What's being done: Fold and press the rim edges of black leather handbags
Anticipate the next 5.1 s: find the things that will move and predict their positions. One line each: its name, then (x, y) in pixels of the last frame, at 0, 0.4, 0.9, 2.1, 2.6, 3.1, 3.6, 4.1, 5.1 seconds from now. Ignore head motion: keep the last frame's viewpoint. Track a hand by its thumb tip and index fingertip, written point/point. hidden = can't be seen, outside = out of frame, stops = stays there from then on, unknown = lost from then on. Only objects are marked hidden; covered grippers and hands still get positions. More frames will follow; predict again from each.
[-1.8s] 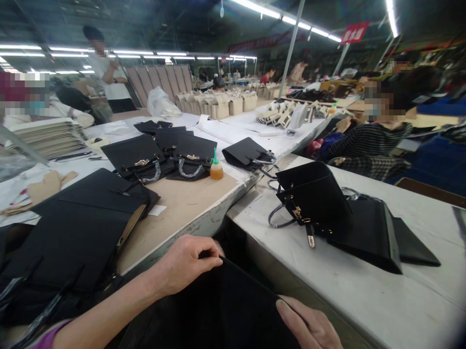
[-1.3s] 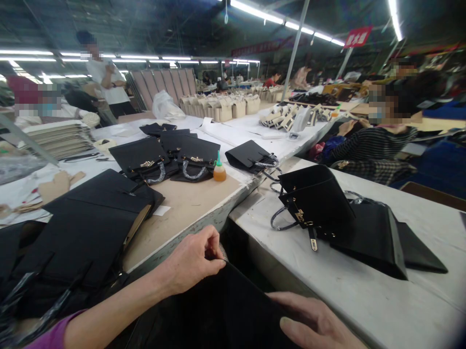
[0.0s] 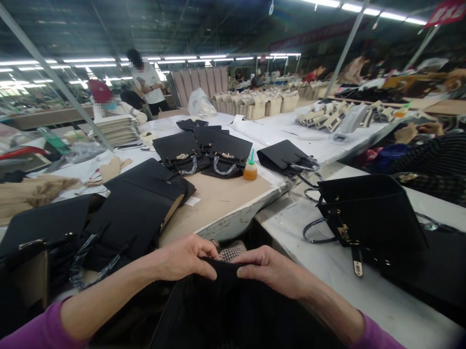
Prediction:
black leather handbag: (227, 308) (230, 311) (229, 314) (218, 343) (222, 341) (224, 344) (226, 345) (225, 342) (227, 324)
left hand: (218, 279)/(220, 273) (221, 264)/(209, 277) (216, 267)/(210, 277) (220, 288)/(227, 293) (225, 284)/(219, 294) (223, 287)/(229, 302) (224, 285)/(219, 293) (223, 278)/(215, 287) (224, 267)/(212, 269)
right hand: (239, 275)/(225, 272) (241, 272)/(235, 284) (248, 278)/(246, 293) (240, 297)/(232, 310) (238, 301)/(228, 292) (243, 301)/(231, 297) (243, 295)/(230, 294) (243, 295)/(235, 303) (240, 275)/(233, 288)

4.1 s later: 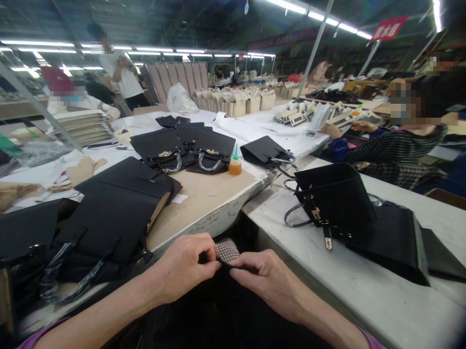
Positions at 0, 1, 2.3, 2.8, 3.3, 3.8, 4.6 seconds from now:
black leather handbag: (222, 315) (222, 300) (206, 297) (205, 310) (202, 308) outside (197, 343)
left hand: (216, 263)/(209, 270) (216, 253)/(205, 256) (194, 256)/(188, 265) (199, 259)/(201, 266) (184, 266)/(189, 278) (161, 278)/(155, 291) outside
right hand: (235, 273)/(228, 282) (232, 257)/(225, 270) (212, 254)/(206, 260) (207, 256)/(203, 269) (209, 257)/(199, 264) (203, 263)/(206, 271) (212, 264)/(206, 262)

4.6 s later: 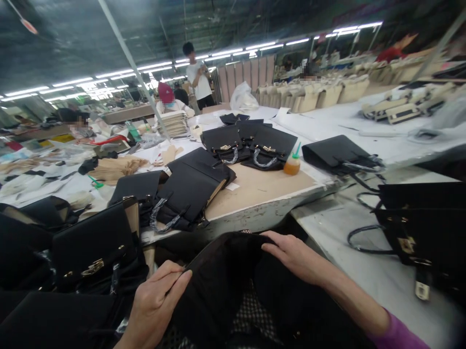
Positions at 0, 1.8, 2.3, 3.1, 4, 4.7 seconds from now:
black leather handbag: (244, 293) (248, 271) (236, 287) (222, 273) (210, 287) (207, 295)
left hand: (190, 276)/(192, 289) (259, 230)/(254, 233) (248, 259)/(243, 255) (194, 275)/(198, 265) (178, 280)/(182, 270) (183, 289)/(176, 292)

